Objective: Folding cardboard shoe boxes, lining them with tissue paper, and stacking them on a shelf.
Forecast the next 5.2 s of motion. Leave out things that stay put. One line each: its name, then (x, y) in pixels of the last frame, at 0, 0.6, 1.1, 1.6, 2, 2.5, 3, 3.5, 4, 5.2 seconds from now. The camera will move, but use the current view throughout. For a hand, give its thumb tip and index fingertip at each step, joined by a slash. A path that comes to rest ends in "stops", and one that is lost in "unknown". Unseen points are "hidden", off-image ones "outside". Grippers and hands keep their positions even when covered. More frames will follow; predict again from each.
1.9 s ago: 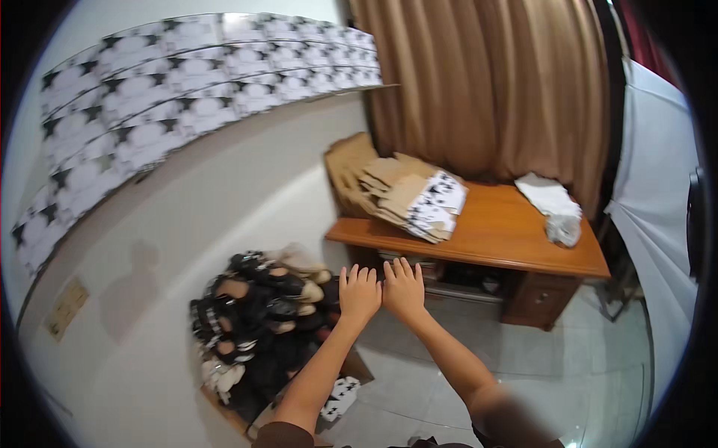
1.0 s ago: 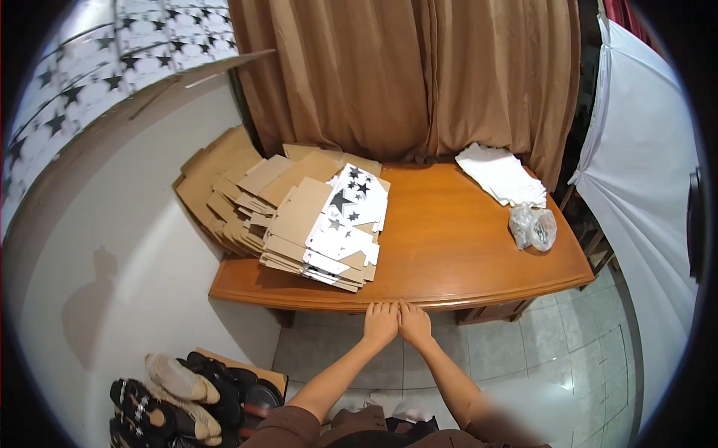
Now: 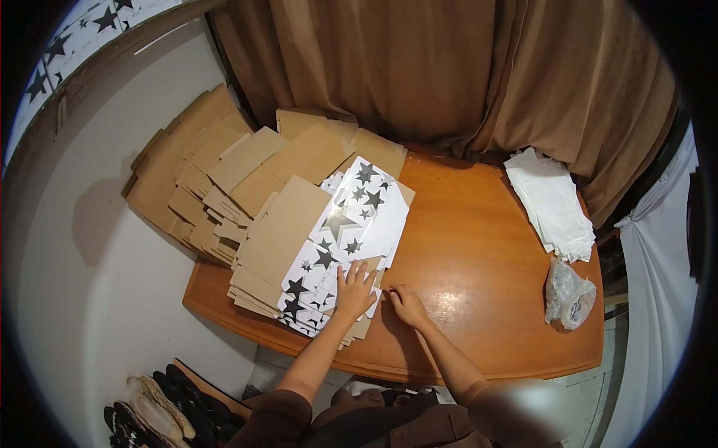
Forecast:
star-patterned cardboard shoe box: (325, 244) (340, 252) (389, 263) (521, 261) (503, 276) (496, 275) (499, 269) (500, 271) stops
left hand: (374, 293)/(373, 271) (368, 283)/(362, 257) (405, 264)/(401, 267) (472, 269)/(467, 279) (471, 315)/(459, 309) (475, 320)/(487, 283) (484, 247)/(490, 212) (493, 278)/(490, 260) (502, 295)/(498, 288) (502, 228)/(512, 204)
right hand: (392, 294)/(392, 287) (394, 299)/(393, 293) (450, 279)/(452, 268) (547, 247)/(546, 227) (525, 238)/(530, 220) (507, 240)/(518, 223) (505, 266)/(514, 242) (499, 268)/(510, 244) (503, 265)/(514, 241) (503, 260)/(511, 243)

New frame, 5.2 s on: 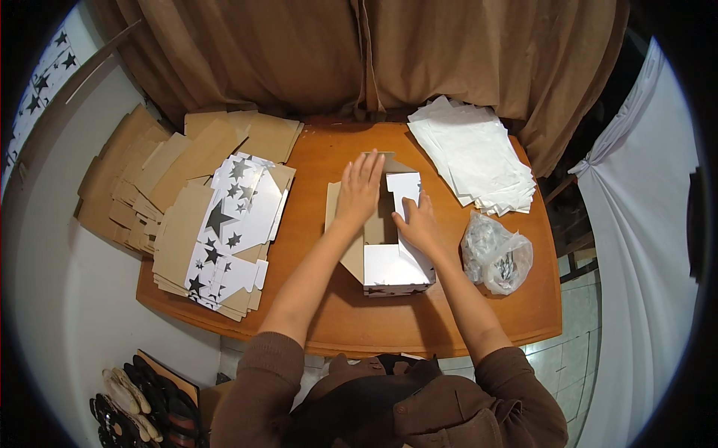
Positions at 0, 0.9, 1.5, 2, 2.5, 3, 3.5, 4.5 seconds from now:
star-patterned cardboard shoe box: (385, 231) (385, 233) (365, 234) (346, 258) (338, 261) (342, 252) (348, 249) (377, 225)
left hand: (376, 183)/(378, 155) (376, 204)/(390, 197) (351, 218)/(350, 215) (320, 256)/(317, 245) (289, 285)/(300, 276) (308, 254)/(305, 230) (321, 270)/(323, 251) (302, 210)/(313, 219)
right hand: (396, 218)/(407, 199) (396, 219)/(407, 195) (373, 221)/(366, 198) (327, 249)/(314, 239) (357, 314)/(356, 294) (375, 259)/(385, 236) (353, 274)/(362, 256) (441, 223)/(445, 210)

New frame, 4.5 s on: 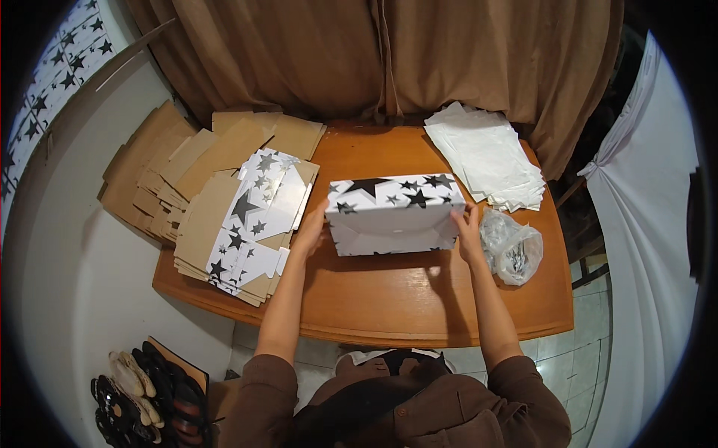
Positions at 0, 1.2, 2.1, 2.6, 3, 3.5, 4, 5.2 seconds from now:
star-patterned cardboard shoe box: (395, 215) (383, 236) (362, 244) (372, 235) (375, 233) (373, 230) (359, 229) (366, 218)
left hand: (325, 200)/(334, 211) (380, 257)/(344, 242) (311, 236)/(314, 227) (307, 242)/(310, 238) (325, 278)/(315, 289) (308, 269)/(306, 283) (437, 279)/(435, 260) (418, 270)/(417, 251)
right hand: (455, 214)/(458, 202) (424, 252)/(430, 237) (385, 255)/(379, 253) (321, 231)/(316, 227) (317, 238)/(322, 238) (320, 238)/(317, 237) (437, 237)/(419, 230) (424, 238)/(414, 239)

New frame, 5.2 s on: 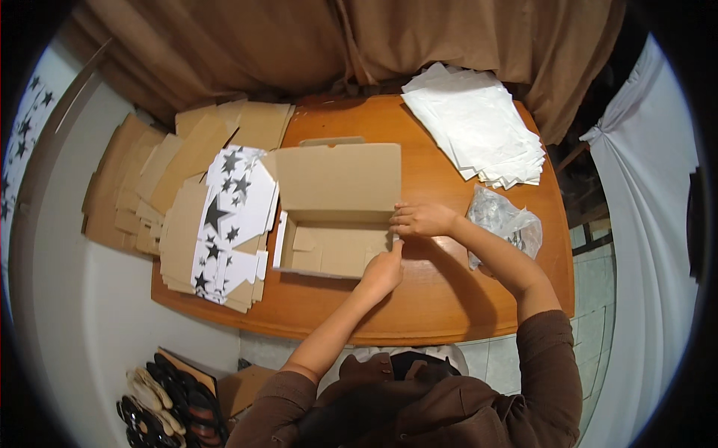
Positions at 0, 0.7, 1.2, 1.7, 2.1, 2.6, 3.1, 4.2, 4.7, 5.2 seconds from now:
star-patterned cardboard shoe box: (338, 213) (339, 217) (339, 217) (339, 217) (339, 217) (339, 217) (339, 217) (339, 217) (339, 217) (362, 212)
white tissue paper sheet: (473, 123) (473, 123) (476, 125) (481, 151) (429, 138) (333, 221) (328, 221) (346, 239) (348, 245) (367, 243)
left hand: (400, 265)/(398, 243) (475, 188)/(471, 176) (456, 154)/(456, 133) (426, 144)/(420, 141) (329, 144)/(329, 136) (272, 269)/(277, 264) (277, 253)/(286, 236) (332, 268)/(346, 236) (296, 229)/(305, 220) (320, 244)/(334, 229)
right hand: (405, 229)/(393, 230) (470, 172)/(472, 158) (500, 143)/(494, 138) (542, 108)/(535, 109) (524, 135)/(520, 124) (411, 261)/(404, 253) (395, 238)/(386, 234) (347, 269)/(339, 233) (384, 262)/(364, 231) (398, 248)/(386, 223)

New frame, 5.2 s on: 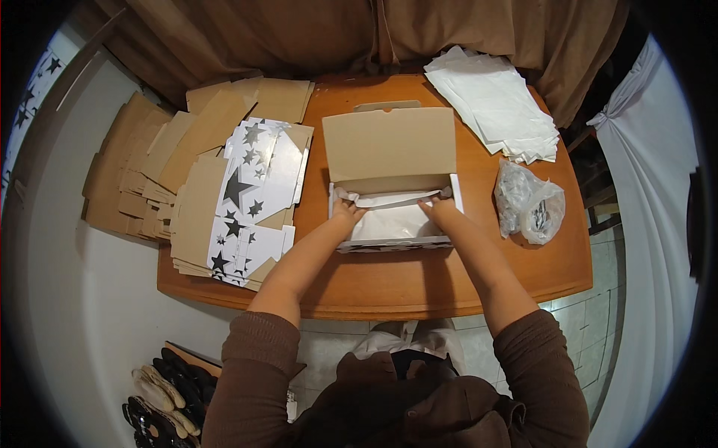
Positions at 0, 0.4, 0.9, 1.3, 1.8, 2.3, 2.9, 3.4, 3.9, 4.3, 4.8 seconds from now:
star-patterned cardboard shoe box: (393, 181) (426, 178) (439, 178) stops
white tissue paper sheet: (392, 217) (422, 210) (429, 215) stops
small silica gel packet: hidden hidden hidden hidden (529, 208) (493, 203) (385, 190) (393, 202) (401, 214) (407, 224) (407, 224)
left hand: (341, 221)/(353, 206) (396, 223)/(396, 190) (497, 218)/(491, 205) (521, 227)/(525, 214) (518, 231)/(522, 217) (477, 239)/(482, 225) (352, 227)/(349, 223) (380, 230)/(368, 237) (374, 228)/(366, 234) (377, 224)/(366, 239) (374, 220)/(368, 240)
right hand: (424, 221)/(409, 196) (458, 211)/(448, 186) (508, 212)/(500, 203) (529, 209)/(529, 203) (532, 211)/(534, 207) (501, 201)/(500, 203) (394, 189)/(386, 188) (373, 183)/(375, 182) (374, 187)/(370, 185) (393, 254)/(382, 241) (391, 246)/(378, 239)

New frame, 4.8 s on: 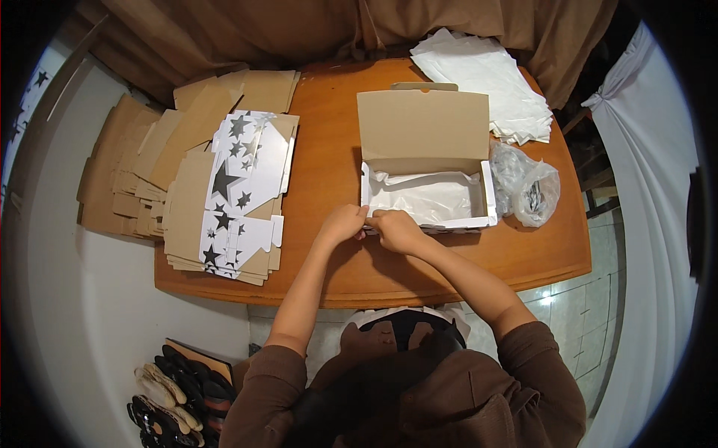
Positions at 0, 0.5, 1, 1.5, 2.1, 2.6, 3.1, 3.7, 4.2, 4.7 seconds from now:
star-patterned cardboard shoe box: (426, 166) (425, 165) (424, 163) (424, 166) (418, 168) (428, 196) (433, 187) stops
left hand: (366, 206)/(362, 226) (373, 233)/(374, 218) (360, 234)/(370, 226) (365, 235)/(370, 226) (387, 155)/(387, 140) (393, 172)/(407, 151) (401, 195)/(410, 183) (402, 207)/(413, 194) (402, 203)/(413, 189) (398, 215)/(412, 199)
right hand: (384, 232)/(371, 224) (444, 239)/(439, 221) (492, 228)/(487, 216) (493, 226)/(479, 220) (444, 102)/(440, 78) (457, 195)/(452, 189) (439, 241)/(435, 224) (443, 248)/(434, 233) (455, 215)/(444, 194) (456, 218)/(442, 202)

